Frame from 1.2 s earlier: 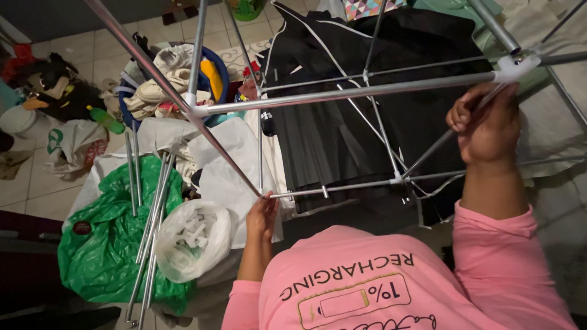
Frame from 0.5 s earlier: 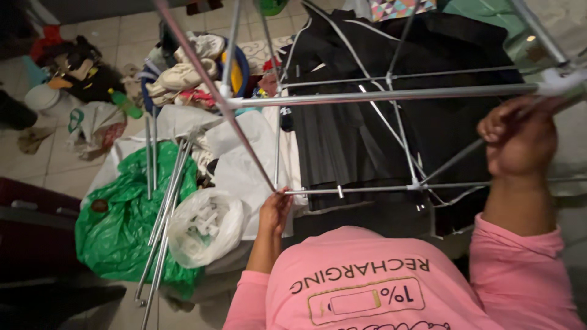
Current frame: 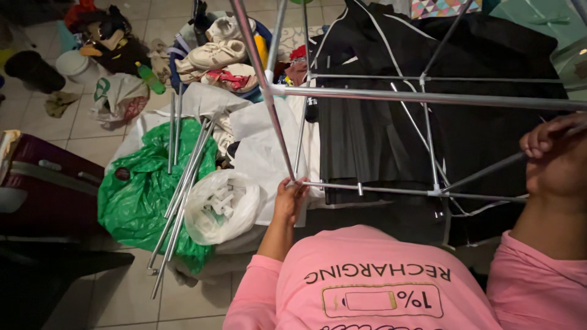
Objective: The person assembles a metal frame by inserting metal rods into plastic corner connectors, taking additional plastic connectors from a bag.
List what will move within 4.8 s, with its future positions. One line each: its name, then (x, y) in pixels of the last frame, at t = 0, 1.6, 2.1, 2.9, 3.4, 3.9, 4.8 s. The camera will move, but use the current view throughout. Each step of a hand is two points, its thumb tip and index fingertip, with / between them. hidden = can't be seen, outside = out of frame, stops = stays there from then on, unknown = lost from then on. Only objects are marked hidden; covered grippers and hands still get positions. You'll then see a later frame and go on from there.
metal rod frame: (425, 101) (430, 111) (421, 113) (432, 125) (433, 142) (426, 132) (415, 103)
white multi-socket plastic connector: hidden hidden hidden hidden hidden outside (575, 162)
left hand: (296, 183)/(292, 179) (298, 183)/(301, 183) (301, 187)/(302, 184) (300, 183)/(301, 182) (290, 176)/(288, 173) (260, 89)/(256, 81) outside
right hand: outside/(552, 146) (534, 157)/(510, 153) (519, 164)/(499, 168) (514, 183)/(506, 174) (514, 173)/(517, 166) (510, 173)/(510, 174) (508, 177)/(506, 178)

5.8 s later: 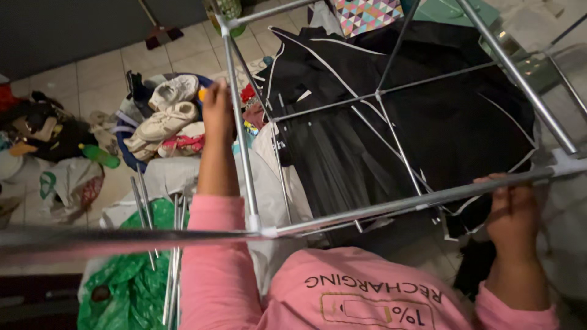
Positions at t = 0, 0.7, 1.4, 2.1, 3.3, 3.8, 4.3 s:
metal rod frame: (396, 138) (412, 160) (417, 159) (424, 166) (426, 161) (425, 161) (401, 152)
white multi-socket plastic connector: (567, 165) (585, 154) (570, 158) outside (586, 175) (585, 178) (586, 188)
left hand: (222, 84)/(227, 85) (292, 246)/(290, 230) (290, 237)/(284, 233) (288, 236)/(279, 233) (290, 242)/(279, 236) stops
right hand: (499, 180)/(492, 181) (518, 184)/(511, 180) (507, 186)/(498, 183) (571, 193)/(582, 176) (569, 176)/outside (566, 178)/outside (571, 183)/outside

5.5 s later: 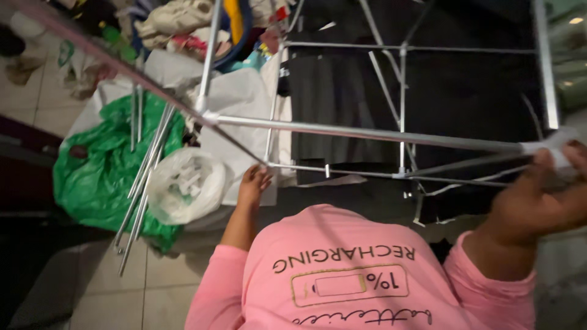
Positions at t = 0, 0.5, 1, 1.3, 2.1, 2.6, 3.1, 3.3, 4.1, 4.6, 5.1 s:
metal rod frame: (404, 124) (403, 116) (404, 117) (404, 124) (404, 121) (407, 112) (409, 110) (409, 110) (368, 103) stops
white multi-socket plastic connector: (553, 147) (555, 149) (556, 151) (557, 152) (549, 147) (537, 141) (547, 143) (554, 145) (299, 182) (242, 175) hidden
white plastic bag of connectors: (186, 185) (186, 185) (186, 185) (186, 185) (186, 185) (186, 185) (186, 185) (186, 185) (186, 185) (186, 185) (197, 166)
left hand: (262, 171)/(259, 164) (265, 167)/(266, 160) (265, 168)/(266, 161) (262, 169)/(264, 163) (260, 175)/(262, 170) (264, 176)/(269, 174) (268, 177)/(272, 174) (268, 176)/(272, 174) (257, 181)/(260, 177) (208, 184)/(204, 177) (188, 160)/(173, 150)

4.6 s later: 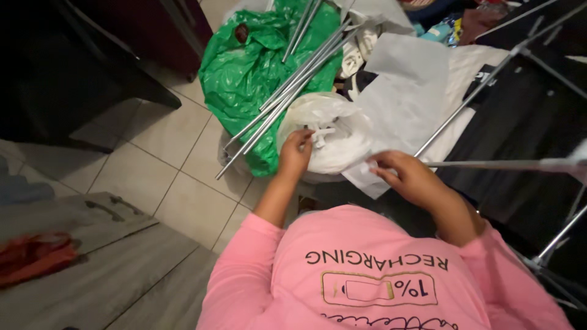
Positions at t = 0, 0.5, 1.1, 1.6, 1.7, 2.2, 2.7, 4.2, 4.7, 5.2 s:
white plastic corner connector: hidden hidden hidden hidden hidden hidden hidden (305, 124) (290, 121) (289, 119)
white plastic bag of connectors: (327, 133) (320, 122) (321, 129) (323, 130) (321, 131) (317, 127) stops
left hand: (310, 141)/(312, 132) (307, 105)/(300, 86) (310, 146)/(306, 129) (312, 147)/(316, 138) (310, 151)/(316, 147) (318, 135)/(318, 127) (317, 139)/(316, 127) (309, 132)/(309, 120) (293, 125)/(294, 117) (292, 124)/(290, 115)
right hand: (374, 173)/(370, 163) (344, 144)/(344, 135) (339, 150)/(333, 135) (338, 146)/(332, 129) (340, 144)/(332, 127) (336, 150)/(324, 141) (338, 148)/(332, 138) (341, 150)/(341, 134) stops

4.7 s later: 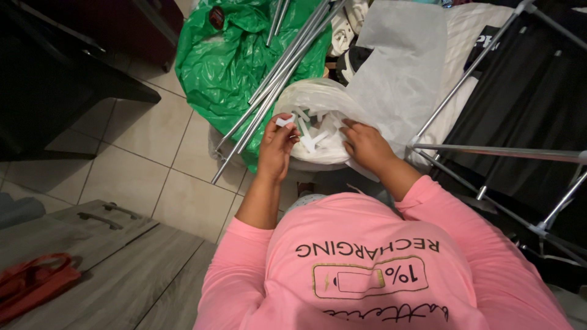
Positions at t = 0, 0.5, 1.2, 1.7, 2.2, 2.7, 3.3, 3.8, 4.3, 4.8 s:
metal rod frame: (555, 151) (555, 151) (555, 151) (555, 151) (555, 151) (555, 151) outside outside outside outside
white plastic corner connector: (285, 121) (283, 119) (310, 128) (367, 167) (548, 246) outside outside outside outside outside
white plastic bag of connectors: (317, 123) (318, 123) (298, 133) stops
left hand: (289, 126)/(289, 116) (288, 124)/(284, 113) (310, 133)/(315, 119) (364, 174)/(376, 164) (525, 268)/(568, 247) outside outside outside outside outside
right hand: (345, 144)/(341, 129) (344, 146)/(339, 127) (349, 142)/(345, 129) (400, 197)/(387, 174) (478, 259)/(479, 218) outside outside outside outside outside

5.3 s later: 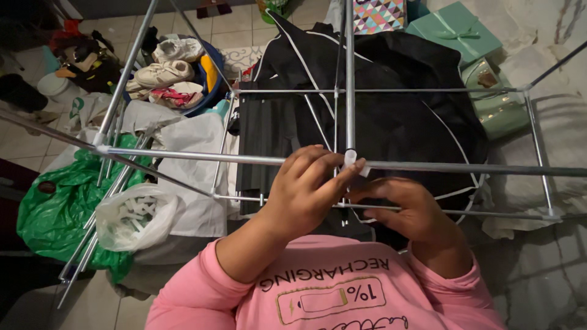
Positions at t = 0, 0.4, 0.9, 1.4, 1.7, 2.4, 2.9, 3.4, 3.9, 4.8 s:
metal rod frame: (337, 136) (337, 136) (337, 136) (331, 137) (329, 138) (327, 140) (324, 141) (323, 140) (323, 141) (299, 141)
white plastic corner connector: (355, 162) (354, 160) (361, 190) (379, 160) (357, 165) (356, 165) (359, 168) (356, 167) (360, 166) (370, 166)
left hand: (343, 186)/(361, 161) (350, 179)/(361, 157) (364, 207)/(357, 175) (345, 183)/(338, 162) (343, 181)/(335, 161) (338, 181)/(337, 161) (340, 181)/(336, 162) (342, 182)/(338, 163) (341, 182)/(337, 162) (327, 186)/(335, 167)
right hand: (367, 214)/(356, 197) (387, 207)/(386, 183) (363, 196)/(373, 175) (375, 179)/(386, 166) (356, 179)/(357, 162) (359, 182)/(364, 161) (359, 183)/(368, 162) (364, 184)/(368, 162) (364, 182)/(368, 164) (357, 186)/(358, 172)

